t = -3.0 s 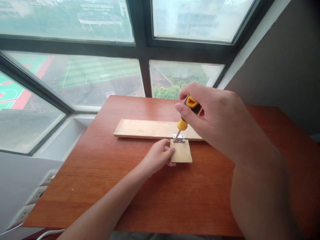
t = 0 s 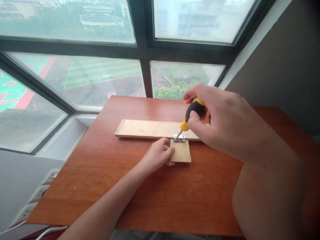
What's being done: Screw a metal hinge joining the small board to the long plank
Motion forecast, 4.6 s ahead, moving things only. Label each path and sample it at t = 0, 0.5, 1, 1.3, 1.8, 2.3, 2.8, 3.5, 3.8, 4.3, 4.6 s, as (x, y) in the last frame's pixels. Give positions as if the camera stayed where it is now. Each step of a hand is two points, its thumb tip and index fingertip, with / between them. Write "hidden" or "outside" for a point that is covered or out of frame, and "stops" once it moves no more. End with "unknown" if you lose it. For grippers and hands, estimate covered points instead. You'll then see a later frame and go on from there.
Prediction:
left hand: (176, 148)/(173, 147) (176, 149)/(173, 148) (180, 150)/(174, 147) (180, 149)/(176, 146) (180, 151)/(176, 146) (180, 151)/(176, 146) (180, 151)/(176, 146) (180, 151)/(178, 145) (181, 151)/(180, 145) stops
right hand: (192, 111)/(185, 103) (190, 112)/(186, 96) (186, 110)/(184, 100) (190, 108)/(185, 100) (189, 107)/(187, 98) (190, 106)/(188, 97) (192, 110)/(187, 100) (188, 107)/(192, 101) (194, 108)/(190, 99) (189, 106)/(191, 101) (193, 108)/(187, 99)

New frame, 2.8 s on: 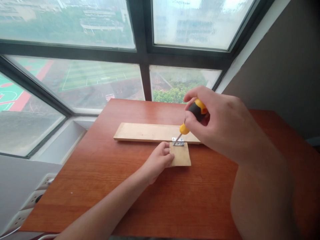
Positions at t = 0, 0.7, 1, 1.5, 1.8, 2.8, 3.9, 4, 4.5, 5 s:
right hand: (191, 116)/(186, 105) (187, 112)/(190, 106) (192, 113)/(189, 105) (188, 111)/(190, 106) (191, 113)/(186, 104) (190, 109)/(188, 97) (188, 115)/(179, 95) (189, 111)/(184, 95) (187, 110)/(188, 105) (184, 115)/(186, 107)

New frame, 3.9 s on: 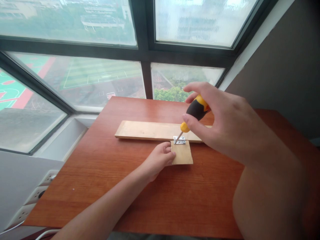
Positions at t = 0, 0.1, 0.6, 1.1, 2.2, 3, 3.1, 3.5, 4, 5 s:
yellow and black screwdriver: (190, 119) (192, 118) (192, 120) (192, 121) (191, 120) (193, 120) (191, 119) (192, 120) (190, 118) (199, 119)
right hand: (190, 112)/(181, 92) (191, 108)/(186, 92) (190, 107)/(191, 103) (186, 112)/(189, 104) (194, 112)/(184, 96) (196, 112)/(190, 101) (194, 116)/(187, 101) (196, 113)/(186, 101) (197, 113)/(189, 101) (197, 103)/(199, 96)

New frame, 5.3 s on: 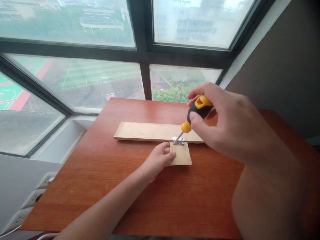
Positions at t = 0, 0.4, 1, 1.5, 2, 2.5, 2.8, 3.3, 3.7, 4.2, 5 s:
right hand: (193, 113)/(189, 102) (195, 113)/(187, 99) (190, 110)/(193, 99) (193, 110)/(194, 99) (197, 110)/(191, 96) (195, 115)/(189, 99) (193, 110)/(192, 98) (194, 114)/(189, 100) (199, 115)/(192, 98) (196, 114)/(190, 98) (195, 114)/(190, 99)

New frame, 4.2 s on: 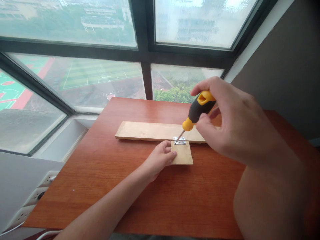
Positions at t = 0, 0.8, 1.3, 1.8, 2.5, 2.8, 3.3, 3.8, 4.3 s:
yellow and black screwdriver: (193, 117) (192, 117) (192, 117) (191, 117) (195, 116) (200, 115) (181, 127) (189, 135) (196, 142)
metal screw: (176, 142) (176, 142) (176, 141) (176, 142) (176, 142) (176, 142) (176, 142) (181, 143) (187, 146)
right hand: (197, 114)/(192, 97) (197, 114)/(192, 98) (192, 111)/(193, 96) (191, 110)/(192, 96) (196, 105)/(197, 93) (204, 104)/(204, 92) (172, 128)/(180, 132) (175, 139)/(182, 143) (191, 144)/(191, 148)

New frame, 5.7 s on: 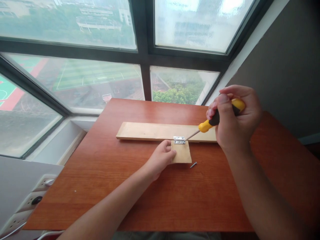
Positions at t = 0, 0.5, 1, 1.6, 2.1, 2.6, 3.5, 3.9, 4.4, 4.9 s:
yellow and black screwdriver: (211, 123) (208, 122) (203, 120) (205, 119) (208, 119) (208, 118) (203, 117) stops
right hand: (224, 95)/(220, 94) (215, 98)/(213, 95) (208, 104)/(200, 94) (214, 103)/(205, 92) (217, 103)/(210, 94) (216, 102)/(210, 94) (206, 105)/(201, 100) (204, 105)/(204, 95) (205, 107)/(202, 96) (207, 111)/(202, 99)

